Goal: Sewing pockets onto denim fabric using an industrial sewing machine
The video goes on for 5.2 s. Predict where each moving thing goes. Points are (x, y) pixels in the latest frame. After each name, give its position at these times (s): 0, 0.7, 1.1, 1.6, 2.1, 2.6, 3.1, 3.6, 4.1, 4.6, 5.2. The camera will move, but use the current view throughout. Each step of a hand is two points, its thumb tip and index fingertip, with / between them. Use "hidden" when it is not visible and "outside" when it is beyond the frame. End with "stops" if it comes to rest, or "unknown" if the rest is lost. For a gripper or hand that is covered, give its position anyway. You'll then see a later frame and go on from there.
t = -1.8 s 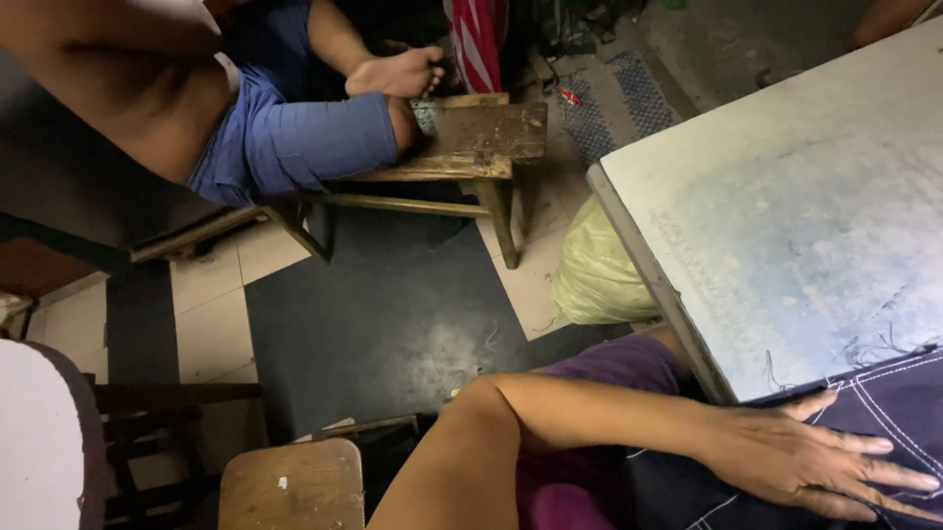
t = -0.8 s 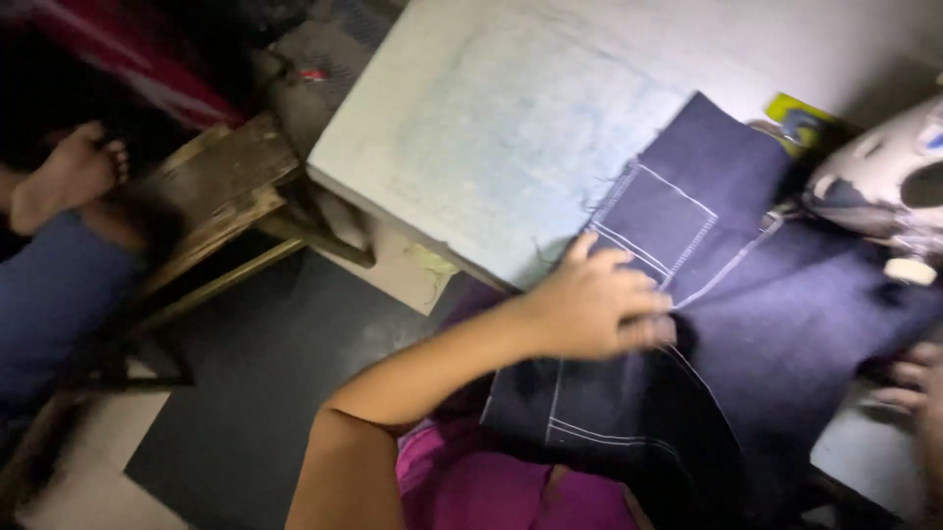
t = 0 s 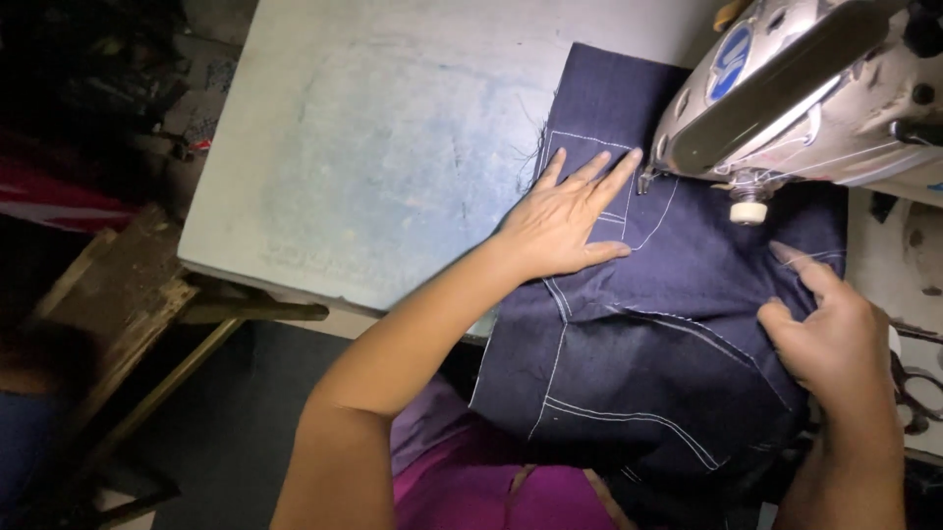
dark blue denim panel with stitched pockets: (678, 287) (686, 269) (690, 275) (683, 284) (675, 296) (678, 289) (675, 294) (671, 305) (681, 324) (678, 313) (672, 310)
large metal tailor's scissors: (911, 386) (911, 386) (911, 386) (911, 386) (911, 386) (911, 386) (911, 386) (889, 344) (891, 319) (854, 299) (795, 267)
left hand: (632, 252)/(635, 153) (631, 259)/(625, 227) (606, 223)/(597, 215) (618, 246)/(632, 224) (621, 281)/(616, 249) (626, 279)/(636, 225) (622, 280)/(628, 222) (613, 301)/(615, 243) (614, 232)/(633, 240) (628, 208)/(627, 188) (532, 155)/(514, 141)
right hand: (774, 303)/(779, 247) (612, 333)/(620, 310) (612, 336)/(627, 291) (610, 353)/(622, 307) (644, 253)/(653, 249) (731, 235)/(740, 224) (647, 219)/(663, 213) (888, 350)/(891, 320) (879, 342)/(911, 328) (806, 326)/(796, 317) (782, 284)/(772, 290)

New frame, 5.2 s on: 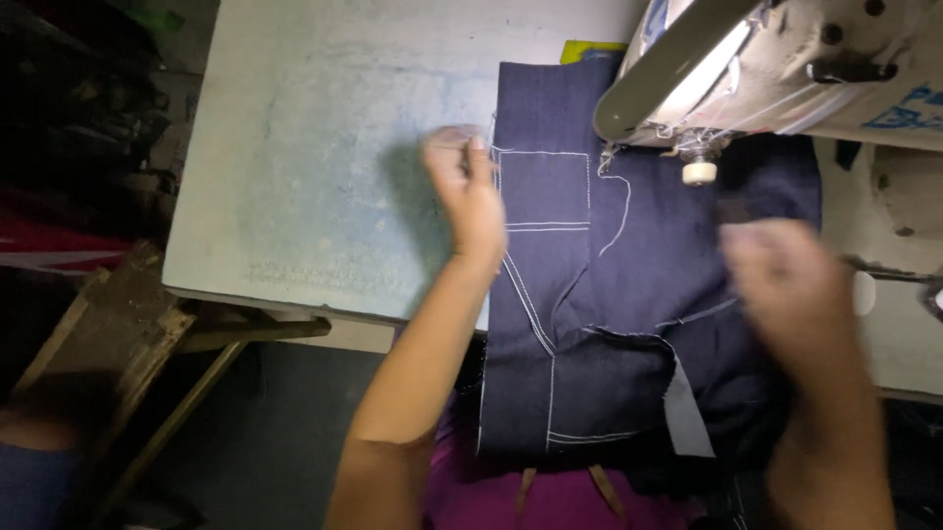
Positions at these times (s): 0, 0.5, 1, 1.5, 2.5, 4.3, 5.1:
dark blue denim panel with stitched pockets: (641, 280) (645, 286) (635, 284) (638, 281) (636, 271) (653, 248) (649, 258)
large metal tailor's scissors: (737, 221) (877, 222) (840, 304) stops
left hand: (484, 144)/(465, 132) (533, 194)/(558, 190) (506, 198)/(524, 185) (578, 246)/(582, 199) (576, 246)/(577, 198) (589, 202)/(587, 156) (567, 247)/(571, 231)
right hand: (741, 242)/(734, 249) (851, 218)/(843, 201) (623, 204)/(621, 176) (650, 178)/(642, 173) (723, 265)/(740, 220) (784, 273)/(774, 248) (582, 321)/(589, 317)

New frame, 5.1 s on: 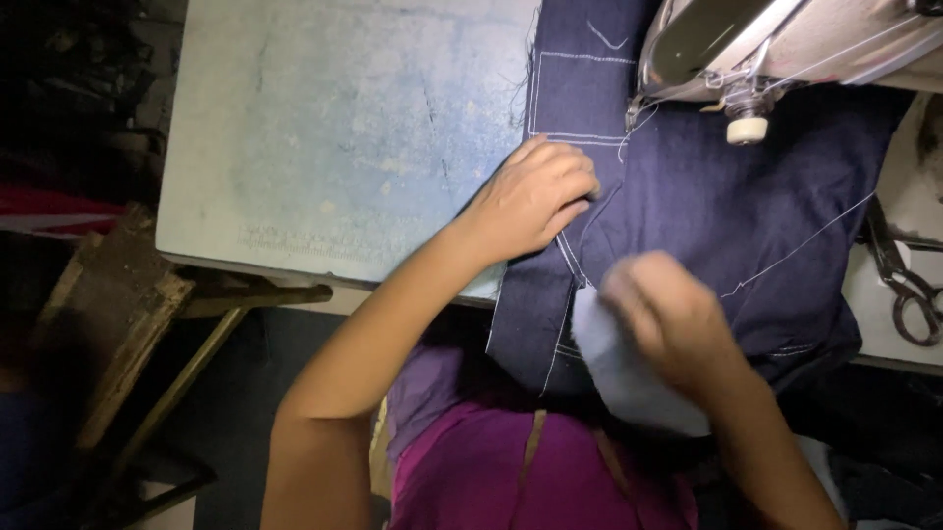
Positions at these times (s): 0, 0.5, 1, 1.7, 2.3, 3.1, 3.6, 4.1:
dark blue denim panel with stitched pockets: (678, 221) (676, 223) (677, 218) (690, 199) (693, 189) (679, 203) (682, 196) (670, 194)
left hand: (590, 208)/(595, 190) (569, 218)/(607, 200) (549, 280)/(588, 283) (555, 226)/(606, 224) (548, 171)/(606, 169) (513, 173)/(576, 166) (545, 100)/(559, 104) (516, 99)/(550, 104)
right hand: (605, 287)/(612, 283) (589, 294)/(591, 273) (758, 327)/(843, 267) (837, 251)/(888, 185) (842, 209)/(891, 137) (849, 223)/(888, 183) (891, 285)/(898, 226) unknown

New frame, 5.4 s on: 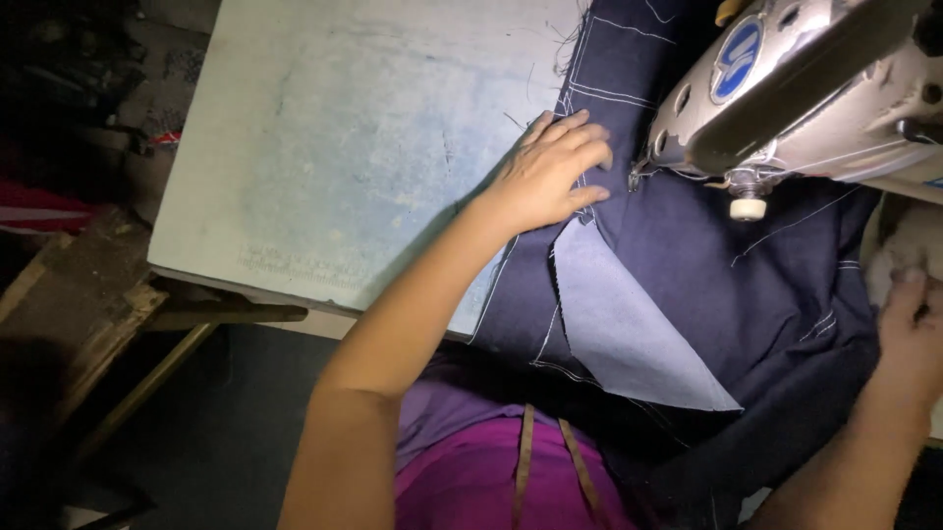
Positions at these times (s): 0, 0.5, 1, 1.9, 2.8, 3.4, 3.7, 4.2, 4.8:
dark blue denim panel with stitched pockets: (678, 258) (685, 253) (693, 247) (705, 234) (706, 252) (694, 249) (695, 251) (692, 257) (702, 252)
left hand: (606, 194)/(607, 174) (560, 214)/(618, 237) (573, 242)/(592, 254) (587, 241)/(595, 231) (474, 202)/(491, 223) (463, 231)/(495, 236) (449, 226)/(513, 228) (534, 262)/(532, 226) (643, 190)/(648, 174)
right hand: (908, 268)/(900, 271) (762, 341)/(809, 268) (738, 279)/(735, 248) (634, 243)/(633, 220) (620, 241)/(633, 219) (634, 227)/(657, 204) (623, 245)/(627, 236) (619, 250)/(612, 232) (625, 301)/(615, 272)

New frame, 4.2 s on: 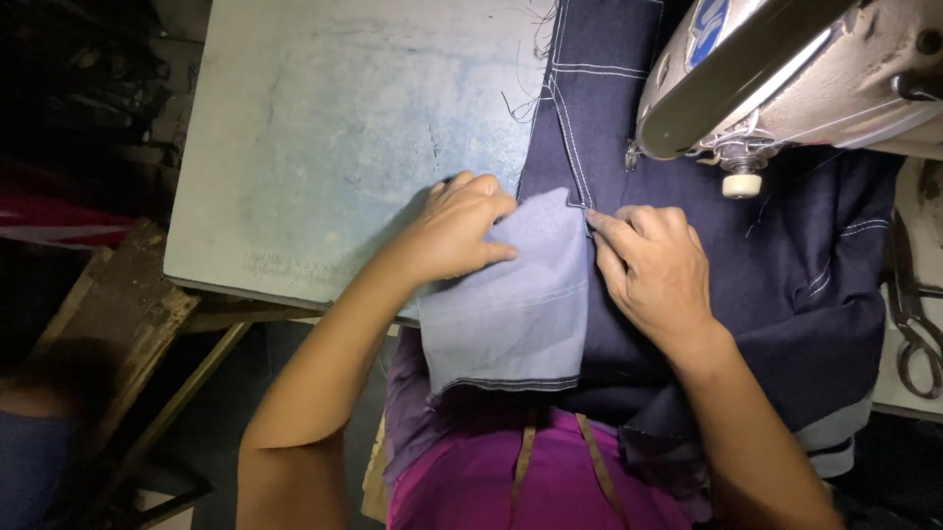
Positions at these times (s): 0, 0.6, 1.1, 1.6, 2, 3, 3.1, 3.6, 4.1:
dark blue denim panel with stitched pockets: (678, 243) (693, 236) (692, 234) (681, 240) (679, 249) (688, 242) (691, 243) (692, 243) (633, 165)
left hand: (514, 257)/(511, 219) (622, 175)/(627, 157) (563, 182)/(587, 204) (591, 253)/(593, 234) (585, 252)/(601, 250) (593, 152)/(612, 156) (588, 102)/(609, 108) (643, 90)/(656, 49) (572, 175)/(533, 131)
right hand: (602, 239)/(594, 221) (618, 290)/(606, 261) (565, 337)/(532, 307) (698, 330)/(653, 319) (759, 349)/(835, 283) unknown

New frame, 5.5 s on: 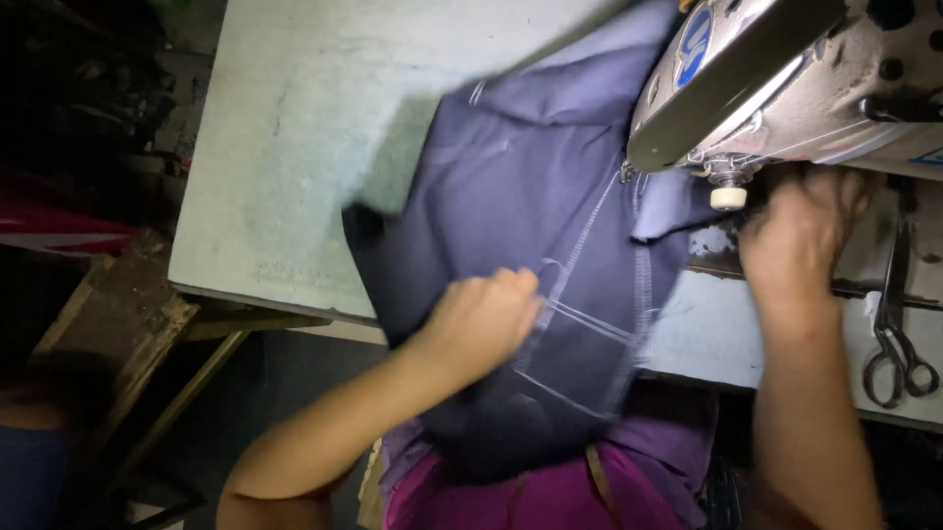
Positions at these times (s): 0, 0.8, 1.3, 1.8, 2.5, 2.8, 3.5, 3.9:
dark blue denim panel with stitched pockets: (530, 221) (536, 247) (541, 224) (539, 223) (538, 208) (533, 209) (535, 209) (538, 203)
large metal tailor's scissors: (890, 317) (890, 317) (890, 317) (890, 317) (719, 258) (662, 239) (847, 270) (698, 279)
left hand: (530, 284)/(514, 293) (586, 272)/(596, 211) (605, 209)/(604, 151) (587, 217)/(606, 190) (568, 202)/(586, 215) (584, 211)/(586, 217) (600, 247)/(608, 244) (611, 253)/(609, 253)
right hand: (760, 221)/(774, 215) (630, 316)/(619, 275) (655, 254)/(645, 215) (716, 320)/(675, 291) (757, 274)/(776, 248) (631, 255)/(663, 254) (814, 251)/(810, 262) (639, 291)/(659, 311)

